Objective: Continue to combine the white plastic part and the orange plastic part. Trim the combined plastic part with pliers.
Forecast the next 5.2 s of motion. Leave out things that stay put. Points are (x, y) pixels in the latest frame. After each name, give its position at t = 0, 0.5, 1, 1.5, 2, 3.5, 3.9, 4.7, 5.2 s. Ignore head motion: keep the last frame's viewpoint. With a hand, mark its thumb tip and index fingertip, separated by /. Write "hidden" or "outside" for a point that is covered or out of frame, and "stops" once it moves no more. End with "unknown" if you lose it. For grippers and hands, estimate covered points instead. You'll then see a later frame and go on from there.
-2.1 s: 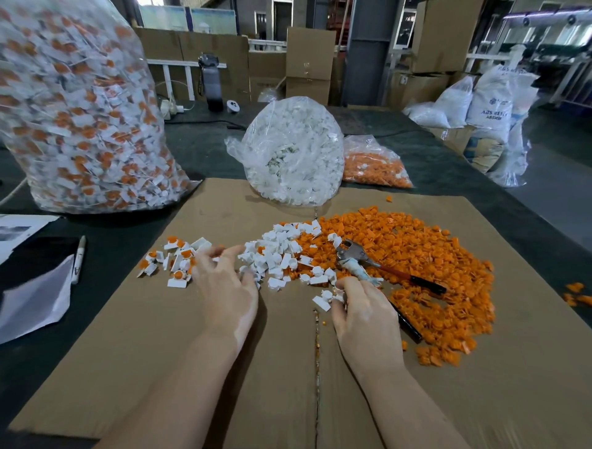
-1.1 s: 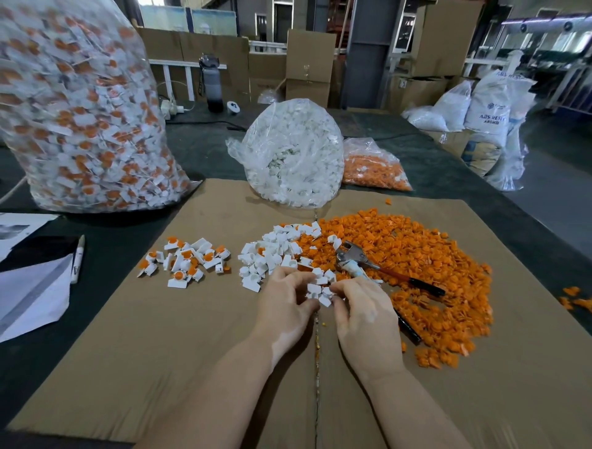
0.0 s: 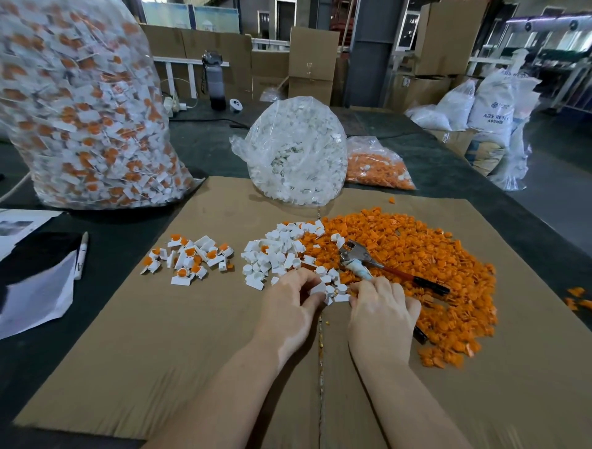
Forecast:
pliers with red and black handles: (375, 272) (375, 272) (375, 272) (375, 272) (375, 272) (378, 278) (376, 271) (350, 296) (354, 297)
small white plastic part: (317, 289) (324, 285) (326, 286) (325, 285) (328, 291) (321, 280) (315, 273) (309, 259) (310, 261)
small orange plastic part: hidden (337, 283) (332, 291) (331, 289) (334, 295) hidden hidden hidden hidden
left hand: (323, 287)/(323, 282) (324, 283)/(326, 286) (325, 288)/(328, 287) (325, 287)/(327, 285) (328, 293)/(330, 296) (325, 280)/(323, 276) (322, 275)/(317, 270) (308, 258)/(307, 256) (311, 264)/(308, 261)
right hand: (362, 313)/(360, 304) (340, 291)/(333, 276) (339, 291)/(333, 287) (335, 293)/(334, 291) (338, 302)/(338, 292) (372, 282)/(392, 254) (365, 270)/(387, 269) (338, 296)/(353, 309) (338, 300)/(355, 308)

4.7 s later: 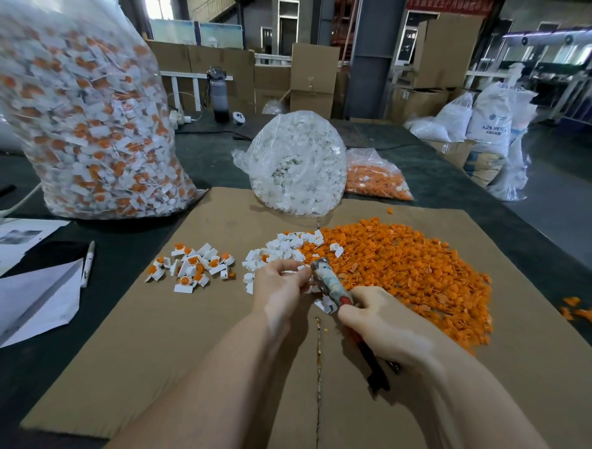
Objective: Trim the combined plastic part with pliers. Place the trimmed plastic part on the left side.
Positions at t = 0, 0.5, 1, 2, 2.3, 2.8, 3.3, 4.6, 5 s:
pliers with red and black handles: (347, 304) (350, 305) (358, 294) (371, 283) stops
small white plastic part: (308, 268) (309, 270) (307, 277) (317, 298) (319, 301) (278, 280) (217, 270) (214, 282) (214, 282)
small orange plastic part: hidden hidden hidden (319, 303) (302, 296) (274, 284) hidden (214, 279) (214, 279)
left hand: (307, 267)/(306, 265) (310, 273)/(308, 270) (306, 277)/(304, 272) (326, 305)/(327, 282) (327, 308)/(329, 285) (283, 278)/(292, 270) (214, 277)/(226, 256) (318, 292)/(321, 293) (317, 290)/(318, 293)
right hand: (335, 304)/(349, 316) (335, 308)/(352, 316) (342, 296)/(360, 291) (328, 308)/(326, 299) (328, 308)/(327, 307) (353, 308)/(349, 298) (361, 319)/(352, 303) (346, 311)/(352, 304) (341, 306)/(345, 302)

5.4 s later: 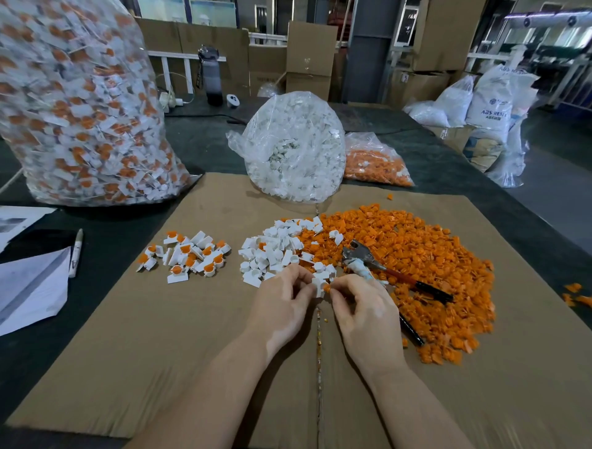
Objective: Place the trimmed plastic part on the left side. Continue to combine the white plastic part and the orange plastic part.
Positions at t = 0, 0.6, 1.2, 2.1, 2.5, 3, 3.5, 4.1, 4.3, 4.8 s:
small white plastic part: (318, 286) (319, 287) (320, 287) (330, 298) (333, 302) (321, 292) (316, 289) (318, 286) (318, 284) (311, 274)
small orange plastic part: (327, 287) (326, 290) (327, 291) (336, 286) (341, 281) (327, 294) (323, 292) (324, 290) (326, 289) hidden
left hand: (315, 281)/(318, 286) (314, 284)/(321, 284) (319, 285)/(322, 285) (328, 293)/(341, 272) (329, 297)/(343, 273) (317, 288)/(326, 279) (312, 282)/(324, 276) (320, 283)/(324, 279) (322, 282)/(323, 277) (318, 273)/(318, 270)
right hand: (332, 294)/(332, 290) (334, 287)/(334, 282) (326, 295)/(326, 284) (342, 287)/(332, 280) (345, 284)/(339, 278) (330, 297)/(331, 288) (327, 292)/(330, 285) (325, 296)/(322, 278) (326, 293)/(327, 275) (371, 285)/(396, 271)

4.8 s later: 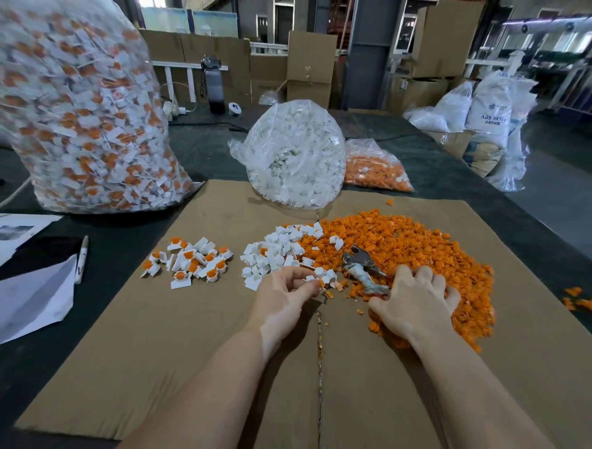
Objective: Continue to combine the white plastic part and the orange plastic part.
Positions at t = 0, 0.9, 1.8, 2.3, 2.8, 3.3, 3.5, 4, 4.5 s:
pliers with red and black handles: (379, 283) (347, 288) (378, 286) (366, 267) (374, 275) stops
small white plastic part: (312, 279) (306, 256) (312, 274) (309, 277) (312, 281) (318, 290) (318, 290) (314, 287) (216, 267)
small orange plastic part: hidden hidden hidden hidden hidden (321, 296) (319, 295) (314, 292) (218, 270)
left hand: (318, 278)/(318, 275) (305, 258)/(308, 257) (308, 270)/(314, 260) (308, 273)/(313, 263) (315, 278)/(316, 274) (312, 283)/(322, 275) (328, 303)/(329, 277) (324, 292)/(325, 275) (217, 268)/(224, 262)
right hand: (370, 290)/(396, 275) (337, 289)/(344, 306) (357, 288)/(383, 271) (337, 288)/(347, 273) (341, 261)/(349, 262) (327, 298)/(326, 293) (329, 296)/(328, 297) (330, 293)/(326, 293) (352, 299)/(344, 290)

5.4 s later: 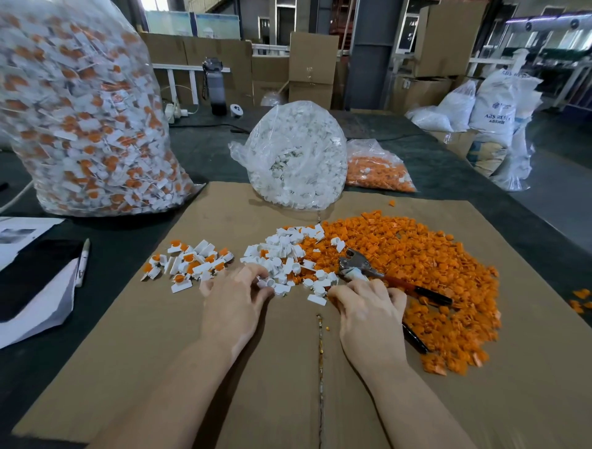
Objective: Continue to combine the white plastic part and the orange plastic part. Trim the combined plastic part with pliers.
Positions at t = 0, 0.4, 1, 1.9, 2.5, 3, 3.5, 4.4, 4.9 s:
pliers with red and black handles: (373, 277) (373, 277) (373, 277) (373, 277) (373, 277) (373, 277) (373, 277) (368, 274) (353, 282)
small white plastic part: hidden (305, 283) (337, 298) (330, 292) (324, 288) (324, 287) (325, 287) (314, 267) (306, 255)
small orange plastic part: hidden hidden (340, 286) (334, 297) (331, 292) (330, 292) (332, 292) hidden hidden
left hand: (271, 279)/(269, 270) (310, 280)/(312, 272) (332, 292)/(340, 282) (329, 294)/(329, 291) (323, 287)/(330, 279) (325, 290)/(329, 280) (329, 289)/(330, 278) (323, 269)/(318, 261) (308, 257)/(305, 251)
right hand: (352, 310)/(340, 301) (341, 301)/(342, 299) (345, 289)/(342, 290) (338, 303)/(347, 315) (333, 301)/(330, 283) (332, 302)/(332, 286) (331, 301)/(331, 287) (351, 269)/(370, 285) (337, 277)/(350, 305)

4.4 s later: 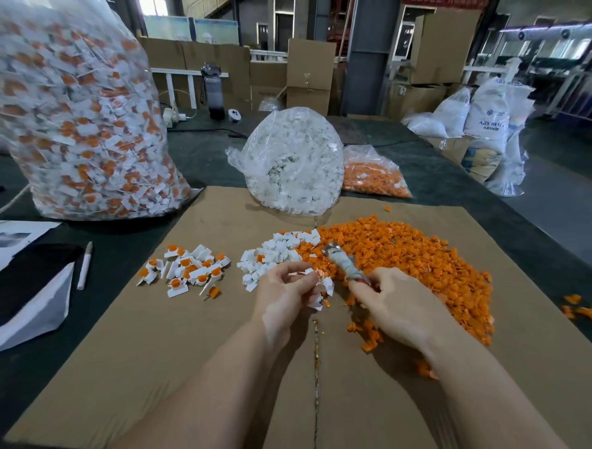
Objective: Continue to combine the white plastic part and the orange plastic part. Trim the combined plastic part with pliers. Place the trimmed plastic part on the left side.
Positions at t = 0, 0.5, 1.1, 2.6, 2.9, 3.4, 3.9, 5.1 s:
pliers with red and black handles: (363, 280) (348, 287) (371, 284) stops
small white plastic part: (310, 272) (302, 260) (307, 278) (320, 298) (318, 300) (317, 298) (228, 279) hidden
left hand: (319, 274)/(314, 266) (304, 262)/(301, 256) (308, 279)/(309, 269) (325, 306)/(329, 283) (324, 306)/(331, 284) (322, 297)/(328, 284) (228, 273)/(233, 272) (326, 291)/(332, 277)
right hand: (346, 274)/(365, 290) (332, 282)/(345, 310) (352, 281)/(376, 284) (337, 303)/(332, 294) (328, 309)/(326, 301) (327, 300)/(331, 298) (352, 305)/(347, 299) (354, 312)/(353, 300)

